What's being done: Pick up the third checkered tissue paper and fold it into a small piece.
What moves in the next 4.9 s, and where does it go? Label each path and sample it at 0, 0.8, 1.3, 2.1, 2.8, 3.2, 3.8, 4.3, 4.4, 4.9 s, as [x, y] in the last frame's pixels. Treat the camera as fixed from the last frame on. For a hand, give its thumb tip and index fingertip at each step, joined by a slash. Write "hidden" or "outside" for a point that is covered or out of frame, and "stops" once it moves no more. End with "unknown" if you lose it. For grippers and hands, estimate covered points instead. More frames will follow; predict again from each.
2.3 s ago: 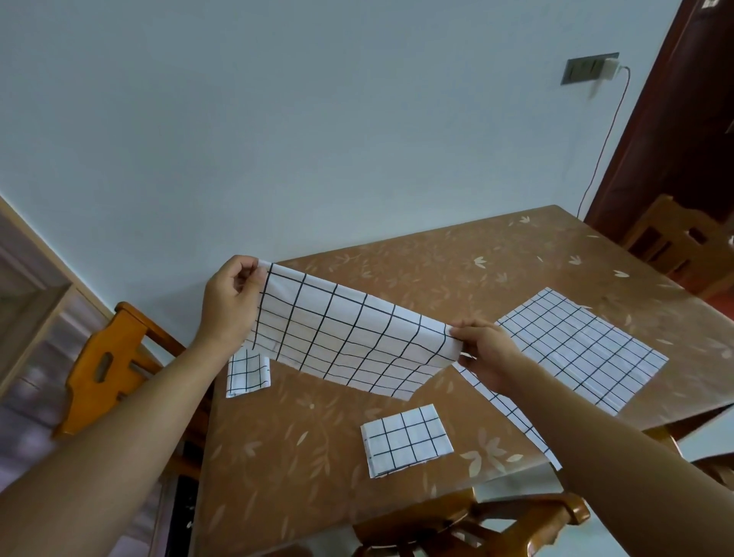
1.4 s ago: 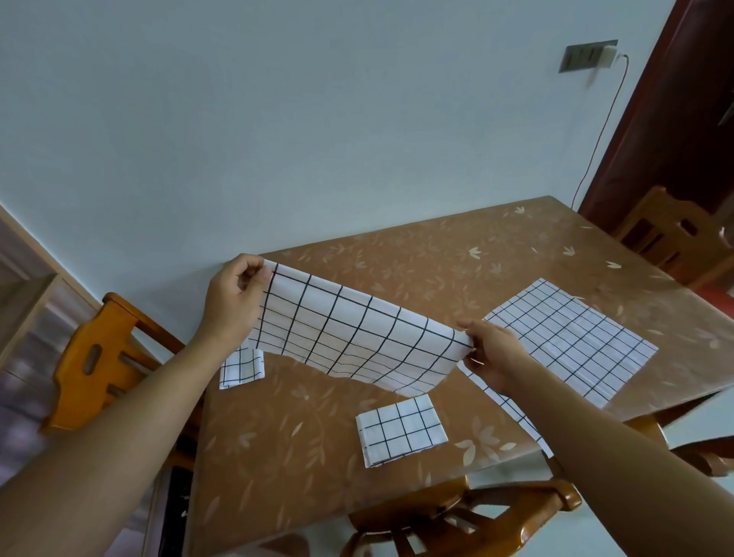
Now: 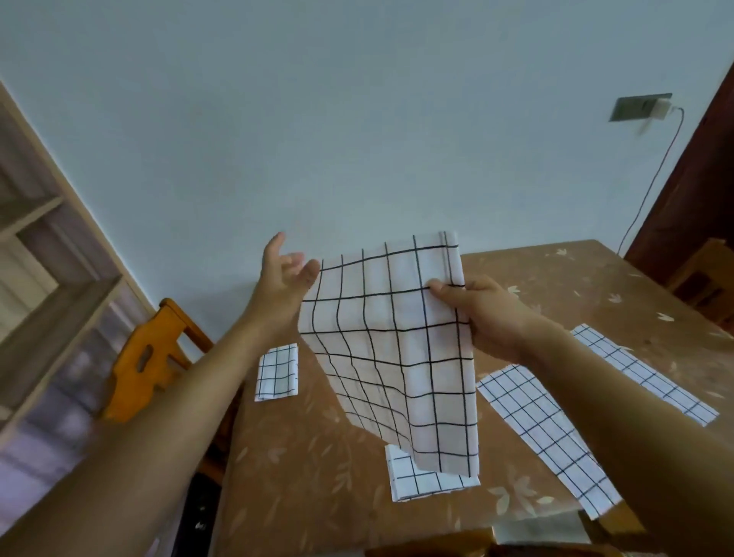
white checkered tissue paper: [396, 350] [419, 383] [504, 369] [590, 357] [667, 384] [660, 383] [659, 329] [631, 333] [631, 334] [656, 356]
left hand: [322, 261]/[294, 236] [372, 320]/[375, 319] [446, 324]/[448, 318] [512, 308]/[519, 315] [649, 319]/[642, 330] [684, 307]/[695, 316] [623, 257]/[626, 258] [591, 316]/[589, 307] [583, 315]/[587, 307] [574, 323]/[620, 321]
right hand: [432, 287]/[414, 299] [484, 348]/[470, 355] [573, 340]/[567, 328] [665, 312]/[666, 325] [699, 322]/[696, 332] [690, 326]/[698, 342] [695, 331]/[666, 329] [668, 321]/[652, 313] [672, 320]/[652, 308] [706, 334]/[699, 329]

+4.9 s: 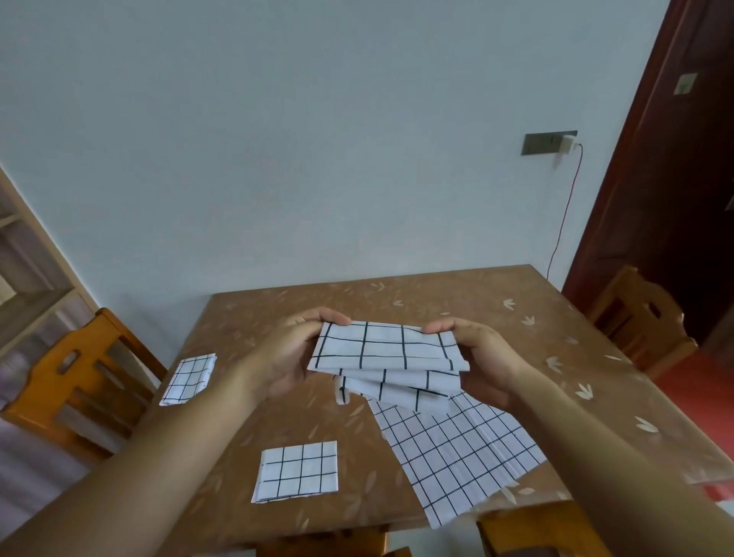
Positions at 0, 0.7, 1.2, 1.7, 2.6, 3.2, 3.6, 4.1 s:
white checkered tissue paper: [388, 358] [405, 369] [392, 345] [348, 349] [541, 469] outside outside outside
left hand: [329, 329]/[349, 326] [387, 320]/[401, 281] [365, 290]/[375, 286] [324, 282]/[331, 293] [497, 419]/[487, 446] outside outside outside
right hand: [440, 341]/[425, 336] [405, 340]/[398, 343] [405, 320]/[397, 313] [381, 311]/[365, 321] [606, 496]/[585, 491] outside outside outside

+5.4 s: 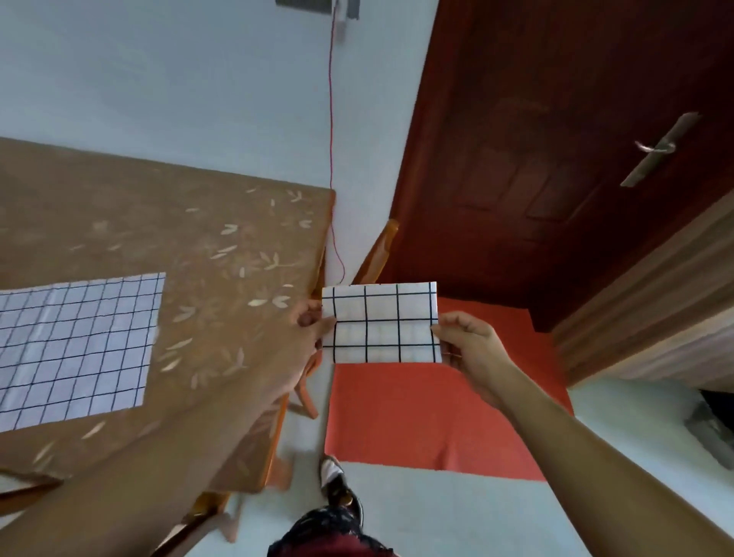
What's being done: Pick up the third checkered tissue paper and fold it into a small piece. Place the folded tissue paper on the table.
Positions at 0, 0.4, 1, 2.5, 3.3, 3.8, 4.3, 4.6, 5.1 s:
white checkered tissue paper: [381, 323] [313, 254] [282, 275] [262, 291] stops
left hand: [338, 316]/[334, 309] [273, 265]/[258, 258] [269, 301]/[260, 295] [267, 300]/[234, 302] [239, 321]/[211, 328] [204, 380]/[178, 398] outside outside outside
right hand: [431, 332]/[429, 328] [355, 248]/[352, 244] [306, 256]/[309, 258] [270, 289]/[245, 279] [250, 275]/[239, 275] [217, 318]/[204, 322] outside/[145, 525] outside outside

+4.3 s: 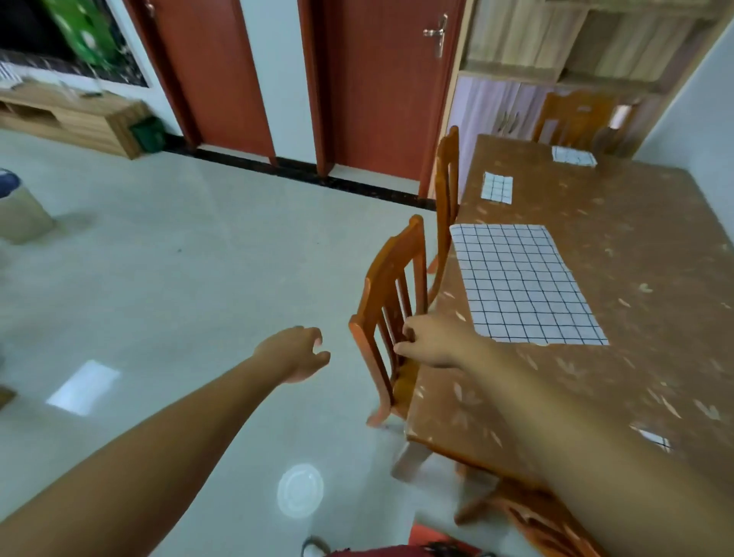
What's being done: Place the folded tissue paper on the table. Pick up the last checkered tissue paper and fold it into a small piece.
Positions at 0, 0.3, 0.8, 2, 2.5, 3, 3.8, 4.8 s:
white checkered tissue paper: [518, 279] [518, 279] [518, 279] [518, 279] [518, 279] [518, 279] [511, 281] [523, 240]
left hand: [329, 350]/[319, 340] [245, 334]/[239, 327] [206, 264]/[201, 262] [409, 174]/[413, 179] [445, 210]/[461, 213] [451, 233]/[471, 237] [446, 241]/[477, 248] [529, 187]/[521, 188]
right hand: [392, 344]/[407, 342] [311, 317]/[323, 303] [264, 249]/[276, 247] [430, 181]/[440, 190] [457, 247]/[479, 257] [464, 284]/[495, 293] [473, 291]/[479, 299] [513, 226]/[532, 228]

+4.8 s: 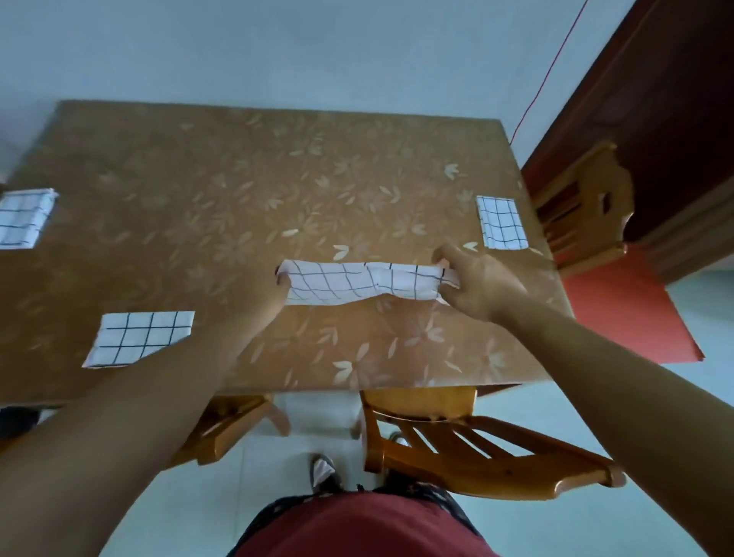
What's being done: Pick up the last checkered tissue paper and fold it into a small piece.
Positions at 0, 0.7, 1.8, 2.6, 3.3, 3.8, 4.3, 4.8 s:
white checkered tissue paper: [365, 283] [359, 251] [344, 299] [300, 298] [336, 253] [348, 274] [297, 236] [288, 241]
left hand: [282, 272]/[280, 284] [250, 225]/[259, 223] [350, 233]/[359, 228] [260, 189]/[277, 192] [239, 140]/[222, 101] [351, 155]/[349, 162] [209, 66]/[214, 73] [153, 115]/[159, 119]
right hand: [443, 285]/[438, 263] [456, 220]/[465, 246] [367, 228]/[367, 233] [415, 238]/[425, 247] [389, 161]/[394, 164] [378, 180]/[382, 180] [404, 251]/[405, 264] [426, 245]/[416, 240]

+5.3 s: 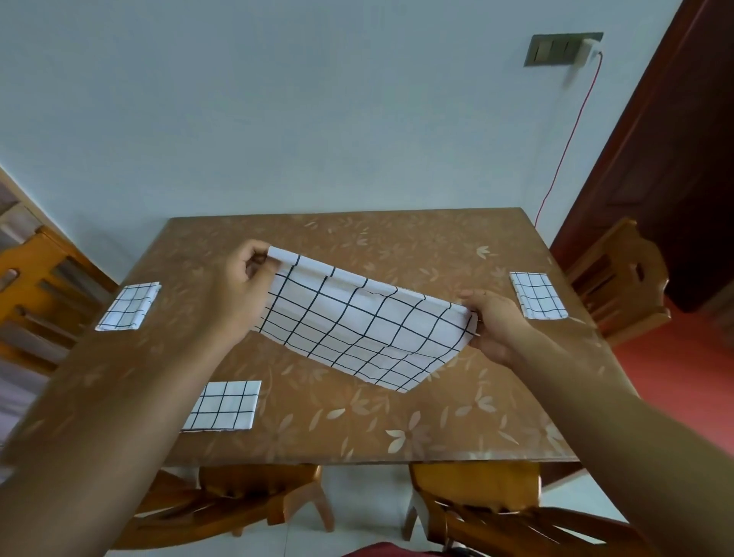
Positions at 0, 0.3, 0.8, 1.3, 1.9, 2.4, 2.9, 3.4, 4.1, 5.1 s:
white checkered tissue paper: [361, 322] [345, 314] [335, 304] [321, 324] [366, 320] [434, 331] [458, 322] [500, 354] [543, 341] [487, 346]
left hand: [276, 256]/[281, 256] [256, 256]/[262, 256] [266, 242]/[272, 239] [253, 246]/[259, 247] [288, 249]/[299, 247] [362, 236]/[374, 237] [418, 251]/[431, 251] [554, 252]/[550, 259] [465, 287]/[443, 306] [421, 295]/[419, 277]
right hand: [463, 304]/[456, 297] [471, 298]/[465, 291] [442, 291]/[438, 306] [408, 349]/[408, 356] [460, 325]/[455, 317] [533, 309]/[521, 313] [550, 338]/[563, 358] [524, 347]/[518, 344] [616, 298]/[567, 300] [551, 295]/[551, 288]

